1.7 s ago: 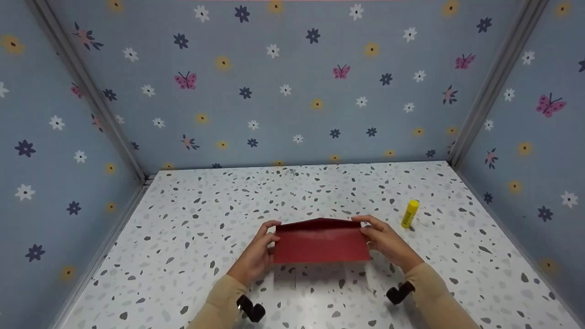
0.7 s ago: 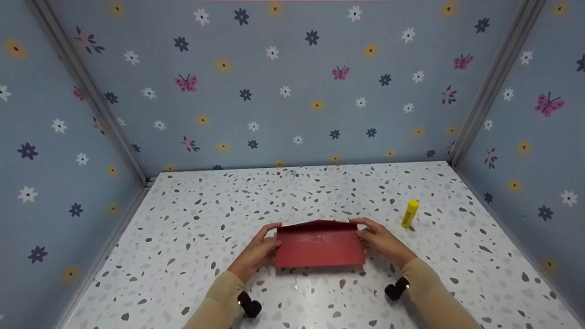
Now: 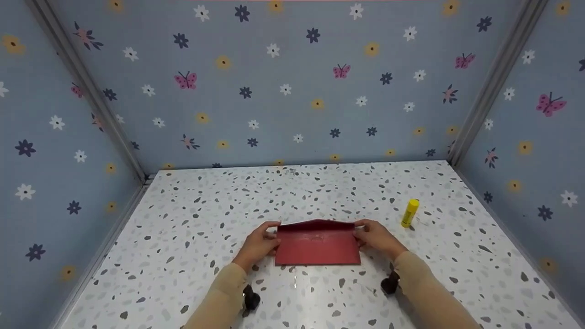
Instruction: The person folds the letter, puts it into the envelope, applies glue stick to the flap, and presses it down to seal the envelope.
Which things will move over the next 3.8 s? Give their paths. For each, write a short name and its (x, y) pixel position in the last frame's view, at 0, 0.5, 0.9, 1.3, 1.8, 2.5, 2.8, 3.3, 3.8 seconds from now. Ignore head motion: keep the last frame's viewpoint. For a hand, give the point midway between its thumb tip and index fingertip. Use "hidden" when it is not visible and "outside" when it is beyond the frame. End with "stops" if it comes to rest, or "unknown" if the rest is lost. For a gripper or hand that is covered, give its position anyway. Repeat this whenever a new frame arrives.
left hand: (275, 227) (276, 228) (273, 231) (276, 236) (281, 242) (282, 243) stops
right hand: (346, 224) (345, 224) (345, 225) (345, 224) (353, 216) (393, 185) (401, 195) (401, 208) (399, 208)

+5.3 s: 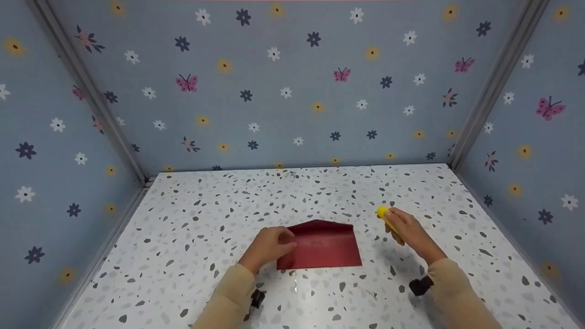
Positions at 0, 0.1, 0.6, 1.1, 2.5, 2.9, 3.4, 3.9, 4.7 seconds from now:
yellow glue stick: (391, 225) (388, 227) (365, 240) (348, 250) (345, 251) (344, 251) (344, 251) (343, 253) (349, 246)
yellow glue stick cap: (382, 212) (379, 214) (354, 232) (337, 245) (333, 249) (330, 249) (328, 249) (321, 247) (269, 237)
left hand: (289, 236) (291, 234) (309, 231) (328, 241) (329, 246) (326, 244) (325, 245) (316, 244) (264, 233)
right hand: (375, 210) (372, 213) (351, 233) (333, 244) (326, 247) (321, 242) (323, 248) (327, 254) (335, 248)

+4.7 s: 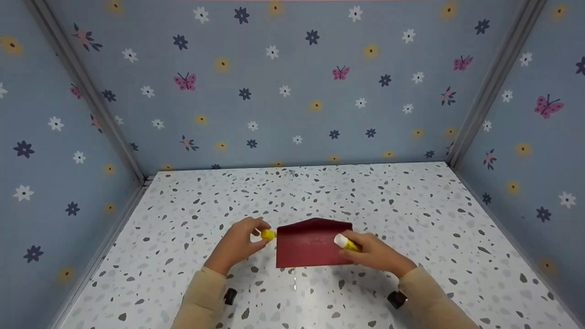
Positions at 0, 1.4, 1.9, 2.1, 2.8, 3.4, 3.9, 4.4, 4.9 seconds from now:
yellow glue stick: (348, 244) (348, 241) (349, 239) (350, 238) (347, 230) (336, 230) (328, 230) (318, 226) (320, 227)
yellow glue stick cap: (268, 235) (242, 244) stops
left hand: (263, 232) (239, 239) (244, 234) (248, 231) (295, 229) (325, 223) (321, 221) (310, 215) (313, 215)
right hand: (334, 246) (336, 243) (337, 241) (337, 239) (332, 230) (322, 229) (318, 231) stops

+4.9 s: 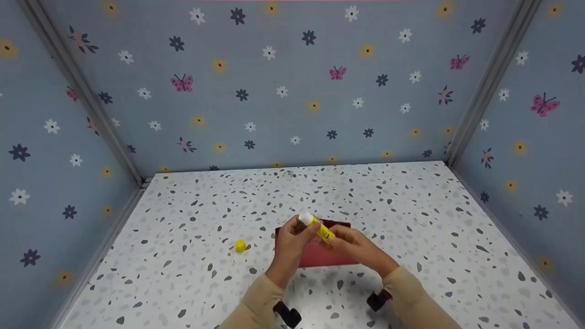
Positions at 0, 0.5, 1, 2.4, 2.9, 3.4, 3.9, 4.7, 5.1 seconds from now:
right hand: (320, 235) (321, 227) (316, 239) (315, 238) (316, 239) (313, 239) (311, 237) (308, 241) (310, 248)

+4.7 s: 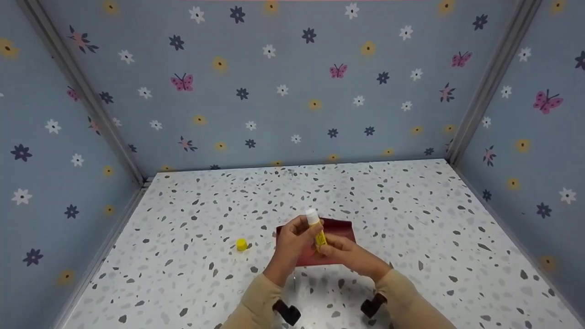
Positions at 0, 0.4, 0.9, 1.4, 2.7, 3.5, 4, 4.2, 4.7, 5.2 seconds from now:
yellow glue stick: (317, 231) (319, 233) (316, 231) (320, 228) (335, 222) (341, 218) (341, 215) (341, 213) (343, 217) (346, 222)
left hand: (314, 218) (314, 218) (309, 216) (312, 217) (302, 247) (292, 257) stops
right hand: (309, 239) (311, 247) (310, 241) (314, 227) (324, 217) (330, 212) (331, 207) (330, 207) (333, 215) (335, 219)

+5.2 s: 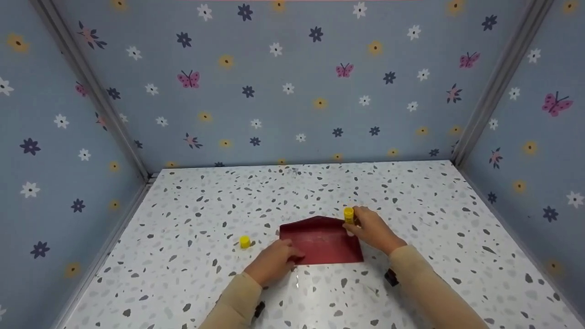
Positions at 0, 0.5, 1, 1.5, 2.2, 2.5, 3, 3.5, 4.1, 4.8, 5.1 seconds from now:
yellow glue stick: (349, 221) (346, 222) (343, 221) (333, 222) (324, 223) (322, 223) (315, 223) (307, 224) (298, 225) (287, 226) (288, 225)
right hand: (339, 219) (335, 219) (333, 219) (323, 220) (315, 221) (312, 221) (306, 220) (298, 222) (289, 223) (279, 223) (279, 222)

